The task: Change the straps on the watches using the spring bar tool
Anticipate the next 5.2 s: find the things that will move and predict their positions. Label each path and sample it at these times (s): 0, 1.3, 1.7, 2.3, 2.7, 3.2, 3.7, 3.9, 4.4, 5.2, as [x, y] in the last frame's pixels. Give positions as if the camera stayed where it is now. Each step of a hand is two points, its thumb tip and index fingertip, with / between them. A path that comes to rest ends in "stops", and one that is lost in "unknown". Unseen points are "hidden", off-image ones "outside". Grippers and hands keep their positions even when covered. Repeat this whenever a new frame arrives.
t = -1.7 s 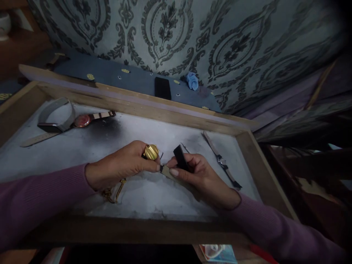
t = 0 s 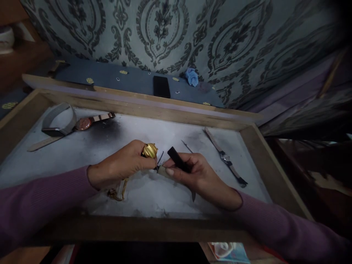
gold watch: [150, 150] [146, 147] [146, 148] [146, 148] [147, 148] [153, 151] [157, 154] [158, 153] [163, 144] [166, 148]
loose mesh watch strap: [176, 177] [194, 163] [186, 161] [186, 164] [182, 165] [184, 170] [170, 166] [171, 165] [188, 168] [188, 168]
flat black tool: [178, 159] [181, 142] [184, 140] [189, 142] [186, 146] [185, 154] [178, 160] [178, 158] [183, 143] [184, 142]
left hand: [157, 166]/[152, 168] [156, 162]/[143, 160] [157, 160]/[143, 160] [153, 161]/[142, 160] [156, 161]/[144, 161] [162, 166]/[152, 165] [168, 168]/[160, 171] [173, 166]/[166, 172] [166, 158]/[171, 151] [167, 154]/[171, 160]
right hand: [164, 171]/[163, 169] [183, 152]/[172, 147] [179, 149]/[174, 145] [178, 152]/[177, 147] [174, 153]/[172, 149] [170, 160]/[170, 164] [165, 170]/[168, 175] [164, 170]/[166, 174] [181, 150]/[185, 155] [180, 147]/[184, 153]

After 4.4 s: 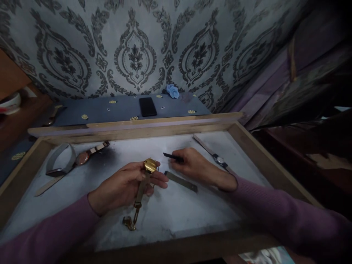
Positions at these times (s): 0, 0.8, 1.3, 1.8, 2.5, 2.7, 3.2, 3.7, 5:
gold watch: [150, 165] [155, 167] [162, 175] [162, 174] [151, 164] [148, 162] [152, 165] [153, 168] [155, 173]
loose mesh watch strap: [181, 182] [181, 182] [181, 182] [181, 182] [175, 178] [175, 180] [178, 186] [176, 188] [176, 198]
flat black tool: [173, 157] [175, 156] [174, 157] [176, 158] [177, 168] [176, 170] [179, 169] [176, 171] [172, 181]
left hand: [153, 179]/[160, 169] [156, 173]/[161, 178] [162, 181]/[166, 187] [162, 181]/[164, 189] [153, 170]/[149, 179] [153, 170]/[145, 178] [158, 175]/[152, 181] [160, 182]/[160, 183] [161, 189]/[165, 191]
right hand: [174, 163]/[178, 168] [172, 161]/[176, 166] [160, 169]/[163, 175] [159, 172]/[163, 173] [173, 179]/[178, 175] [175, 181]/[179, 178] [167, 184]/[169, 182] [163, 185]/[165, 186] [161, 193]/[158, 194]

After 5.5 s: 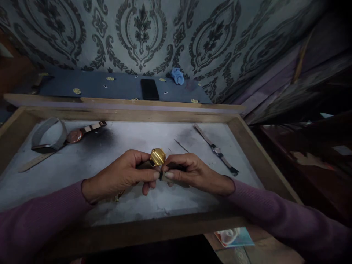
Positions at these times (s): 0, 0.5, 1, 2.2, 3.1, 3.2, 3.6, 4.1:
loose mesh watch strap: [178, 181] [167, 175] [168, 175] [166, 176] [166, 177] [165, 177] [162, 175] [179, 181]
left hand: [164, 175]/[163, 175] [161, 179]/[160, 180] [164, 184]/[159, 183] [162, 180]/[161, 180] [161, 180]/[162, 181] [158, 180]/[161, 181] [154, 178]/[158, 179] [160, 179]/[157, 180]
right hand: [164, 176]/[164, 177] [163, 182]/[165, 179] [163, 185]/[163, 181] [161, 181]/[162, 177] [164, 180]/[167, 182] [163, 182]/[165, 182] [161, 177]/[164, 177] [166, 180]/[171, 186]

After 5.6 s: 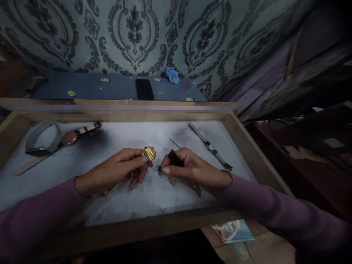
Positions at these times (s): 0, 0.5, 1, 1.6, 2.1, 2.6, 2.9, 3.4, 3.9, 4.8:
gold watch: [149, 153] [152, 177] [151, 179] [159, 174] stops
loose mesh watch strap: [180, 178] [189, 169] [191, 162] [193, 159] [193, 156] [192, 159] [192, 160] stops
flat black tool: [175, 158] [186, 152] [189, 146] [190, 143] stops
small dark strap loop: hidden [142, 157] [142, 157] hidden hidden [173, 147] stops
left hand: [151, 157]/[149, 169] [149, 181]/[143, 190] [139, 178]/[137, 181] [166, 144]/[167, 147] [159, 144]/[161, 150] [173, 148]/[171, 153] [173, 148]/[171, 153] [170, 146]/[169, 151] [178, 146]/[173, 152] [173, 145]/[171, 152]
right hand: [161, 172]/[165, 176] [173, 163]/[177, 166] [176, 154]/[176, 158] [179, 151]/[178, 154] [180, 151]/[180, 148] [179, 145]/[175, 149] [177, 144]/[177, 152] [180, 149]/[178, 154] stops

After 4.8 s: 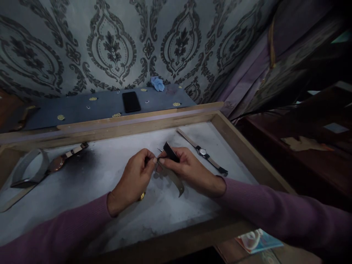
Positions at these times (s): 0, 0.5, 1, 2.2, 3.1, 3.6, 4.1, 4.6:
right hand: [158, 162]/[161, 167] [159, 160]/[161, 161] [156, 163]/[162, 169] [159, 161]/[162, 165] [158, 164]/[161, 164] [158, 165]/[162, 165] [159, 161]/[163, 158] [158, 167]/[163, 164]

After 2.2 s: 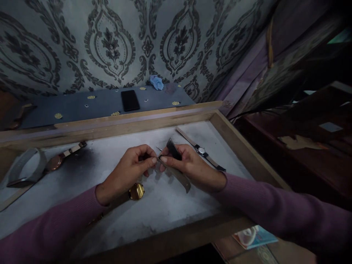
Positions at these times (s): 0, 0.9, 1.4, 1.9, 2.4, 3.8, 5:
left hand: [159, 158]/[157, 162] [160, 162]/[157, 166] [160, 160]/[158, 164] [158, 159]/[158, 160] [159, 161]/[158, 165] [156, 165]/[154, 170] [158, 171]/[156, 168]
right hand: [158, 159]/[161, 163] [157, 163]/[160, 163] [157, 164]/[161, 164] [158, 159]/[162, 156] [157, 165]/[162, 163] [153, 169]/[158, 170] [156, 163]/[160, 166]

